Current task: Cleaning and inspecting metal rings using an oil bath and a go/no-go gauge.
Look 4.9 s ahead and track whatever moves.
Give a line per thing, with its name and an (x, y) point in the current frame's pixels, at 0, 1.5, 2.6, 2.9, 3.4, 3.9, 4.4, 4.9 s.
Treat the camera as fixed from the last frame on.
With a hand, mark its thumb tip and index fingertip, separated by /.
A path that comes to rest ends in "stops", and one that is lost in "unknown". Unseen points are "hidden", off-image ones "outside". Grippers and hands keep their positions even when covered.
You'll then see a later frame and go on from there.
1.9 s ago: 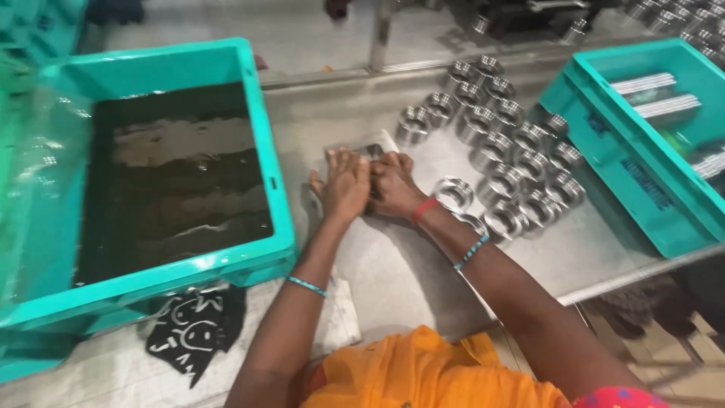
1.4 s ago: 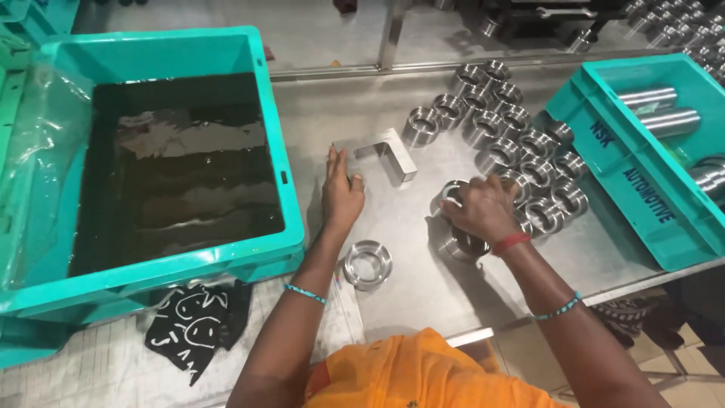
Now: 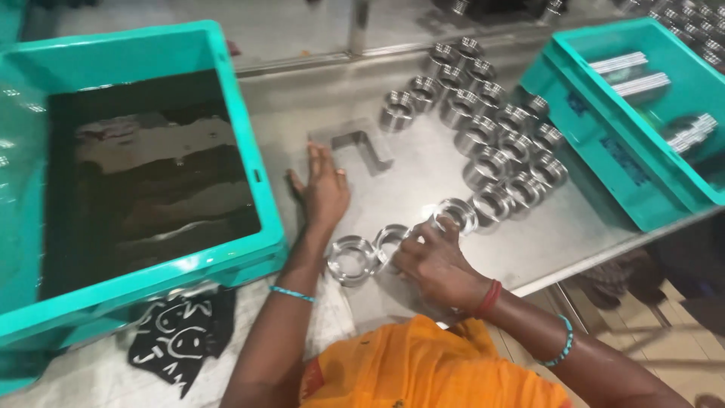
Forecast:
steel ring: (393, 244) (411, 292) stops
steel ring: (454, 216) (371, 202) (393, 251) stops
steel ring: (489, 206) (489, 206) (382, 194) (352, 159) (357, 175) (443, 251) (454, 255) (454, 255)
right hand: (407, 275)/(400, 266) (372, 225)/(373, 216) (394, 221)/(388, 209) (364, 189)/(361, 182) (371, 203)/(366, 190) (455, 276)/(445, 265) (387, 167)/(393, 158) (391, 141)/(388, 115)

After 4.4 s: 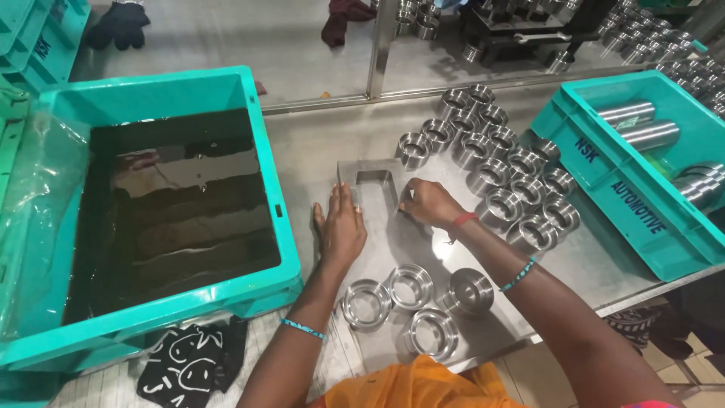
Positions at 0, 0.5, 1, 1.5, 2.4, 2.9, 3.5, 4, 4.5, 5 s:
steel ring: (412, 150) (413, 152) (402, 219) (358, 180) (440, 258) stops
steel ring: (500, 210) (500, 210) (500, 210) (500, 210) (490, 209) (406, 213) (356, 181) (378, 255) stops
steel ring: (532, 236) (532, 236) (532, 236) (532, 236) (532, 236) (532, 236) (532, 236) (532, 236) (505, 232) (380, 202)
left hand: (358, 209)/(342, 184) (355, 210)/(339, 182) (354, 212)/(340, 183) (356, 217)/(338, 184) (345, 218)/(332, 184) (350, 221)/(336, 185) (352, 219)/(336, 186) (345, 218)/(336, 183) (349, 219)/(337, 183) (359, 223)/(339, 184)
right hand: (402, 205)/(408, 196) (406, 179)/(403, 155) (408, 240)/(411, 231) (368, 203)/(367, 197) (473, 211)/(476, 208) (412, 230)/(410, 224) (365, 204)/(364, 200) (390, 291)/(384, 275) (498, 242)/(499, 229) (389, 230)/(385, 219)

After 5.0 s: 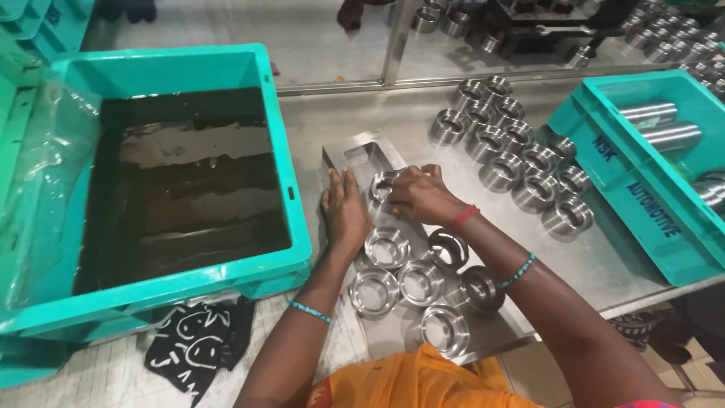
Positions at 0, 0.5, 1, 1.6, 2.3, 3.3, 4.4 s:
steel ring: (374, 292) (374, 292) (374, 292) (374, 292) hidden (361, 306) (359, 283)
steel ring: (481, 289) (481, 289) (481, 289) (481, 289) (481, 289) hidden (453, 279)
steel ring: (389, 189) (367, 163) (374, 175) (383, 185) (415, 210) (132, 211) hidden
left hand: (364, 210)/(346, 169) (361, 205)/(347, 168) (364, 205)/(352, 172) (372, 207)/(355, 171) (393, 274)/(388, 220) (355, 323)/(366, 290) (346, 296)/(352, 279)
right hand: (395, 218)/(391, 207) (374, 187)/(372, 180) (369, 204)/(373, 182) (378, 209)/(388, 195) (426, 251)/(394, 232) (169, 242)/(132, 252) (452, 294)/(442, 255)

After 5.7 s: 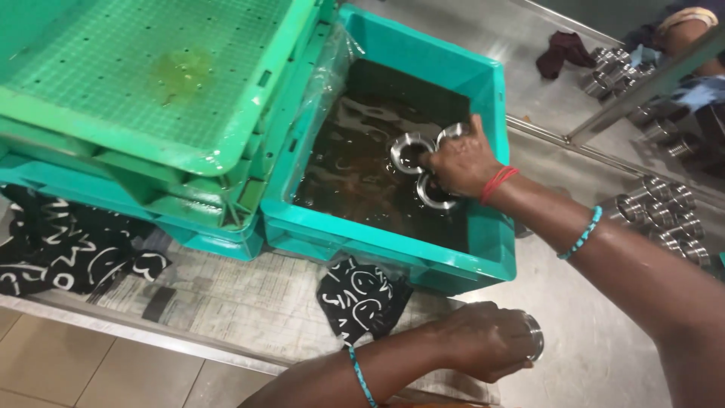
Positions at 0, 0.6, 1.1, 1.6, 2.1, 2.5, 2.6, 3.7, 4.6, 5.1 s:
steel ring: (524, 338) (527, 337) (532, 337) (533, 332) (535, 336) (539, 341) (539, 343) (550, 310) (343, 124) hidden
left hand: (528, 365)/(525, 353) (527, 362)/(524, 350) (530, 363)/(531, 350) (537, 367)/(527, 350) (536, 365)/(528, 353) (531, 369)/(531, 359) (527, 371)/(531, 358) (544, 360)/(533, 350) (531, 376)/(520, 364) (543, 379)/(521, 364)
right hand: (436, 174)/(424, 165) (431, 227)/(414, 215) (457, 181)/(430, 167) (446, 192)/(429, 185) (433, 186)/(418, 181) (476, 147)/(435, 127) (485, 177)/(438, 154) (565, 328)/(563, 317) (344, 134)/(348, 116) (418, 140)/(408, 115)

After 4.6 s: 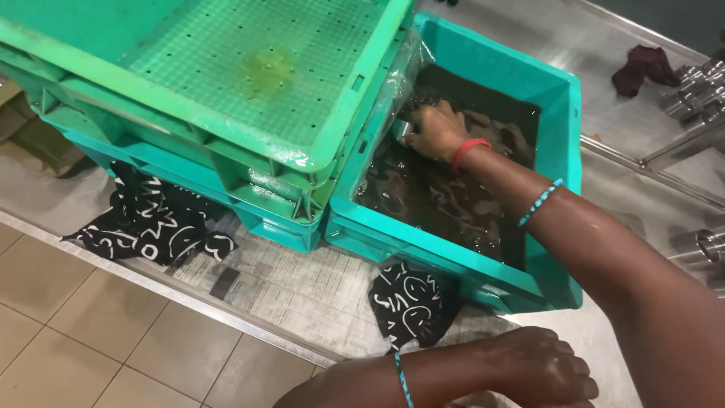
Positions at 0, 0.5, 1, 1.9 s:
small black patterned cloth: (412, 303) (412, 303) (409, 311) (439, 349)
left hand: outside/(571, 397) outside/(574, 397) outside (169, 255)/(152, 242)
right hand: (405, 142)/(410, 125) (487, 156)/(480, 130) (443, 361)/(414, 345) outside/(468, 372)

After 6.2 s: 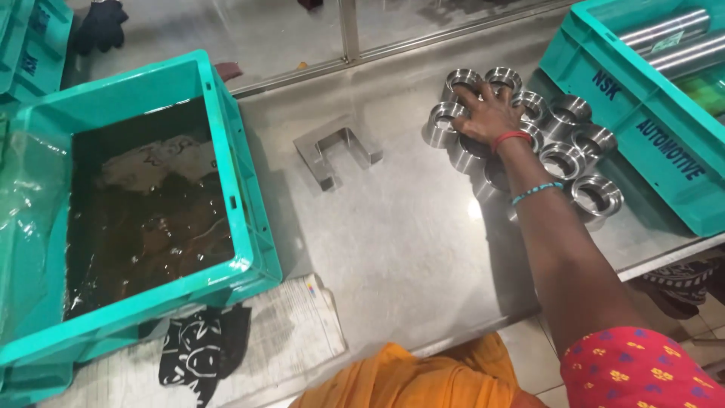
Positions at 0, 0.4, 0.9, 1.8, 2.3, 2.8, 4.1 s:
steel ring: (445, 122) (454, 160) (455, 162) (355, 156) (373, 266) (385, 291) (385, 291)
steel ring: hidden hidden hidden (485, 199) (485, 199) (443, 200) (415, 248)
bunch of steel rings: (498, 111) (506, 149) (527, 147) stops
right hand: (455, 127)/(456, 90) (464, 166)/(466, 127) (450, 191)/(454, 176) (359, 184)/(351, 180) (390, 300)/(368, 275) (443, 219)/(438, 206) (434, 283)/(419, 263)

